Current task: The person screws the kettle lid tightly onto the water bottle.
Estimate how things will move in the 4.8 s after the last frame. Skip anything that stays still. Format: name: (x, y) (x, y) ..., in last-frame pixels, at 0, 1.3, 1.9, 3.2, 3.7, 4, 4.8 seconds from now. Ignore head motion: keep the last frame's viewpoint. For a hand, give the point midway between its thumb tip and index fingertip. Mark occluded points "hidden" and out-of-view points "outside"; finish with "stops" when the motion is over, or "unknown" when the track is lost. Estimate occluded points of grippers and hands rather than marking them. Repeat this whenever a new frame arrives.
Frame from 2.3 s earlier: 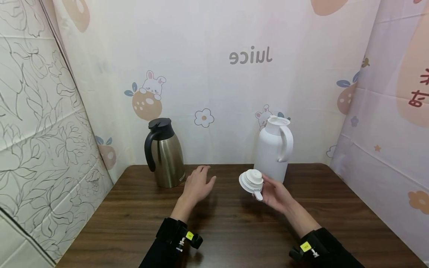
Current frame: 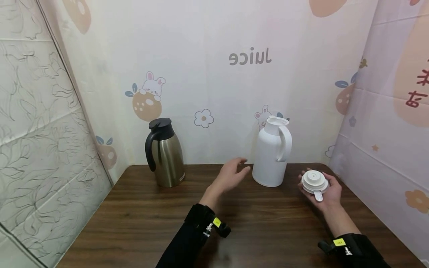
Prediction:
white thermos jug: (271, 153) (273, 155) (268, 160) (254, 170) (243, 176) (238, 179) (236, 179)
left hand: (255, 164) (290, 149) (269, 147) (243, 152) (227, 159) (220, 161) (218, 161)

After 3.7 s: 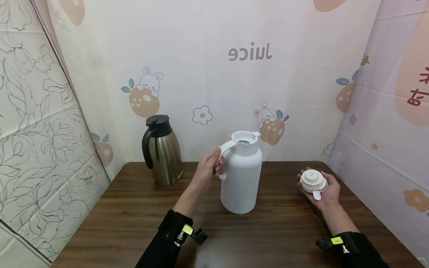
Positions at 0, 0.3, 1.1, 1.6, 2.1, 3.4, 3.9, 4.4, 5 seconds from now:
white thermos jug: (242, 174) (237, 177) (235, 177) (227, 183) stops
white screw lid with lever: (312, 180) (312, 180) (311, 181) (310, 181) (303, 179) (245, 129) (229, 134) (226, 139) (227, 143)
left hand: (226, 156) (219, 158) (217, 159) (206, 164) stops
right hand: (322, 170) (322, 170) (321, 170) (319, 170) (312, 168) (243, 120) (222, 130) (217, 137) (219, 144)

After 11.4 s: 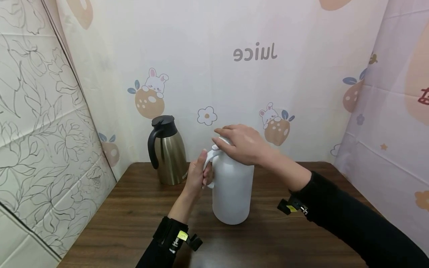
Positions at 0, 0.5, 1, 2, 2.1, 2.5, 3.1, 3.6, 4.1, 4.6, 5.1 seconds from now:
right hand: (220, 135) (223, 145) (222, 143) (223, 139) (225, 142) (224, 144) (223, 137) (221, 139) (224, 146) (222, 140) (219, 137)

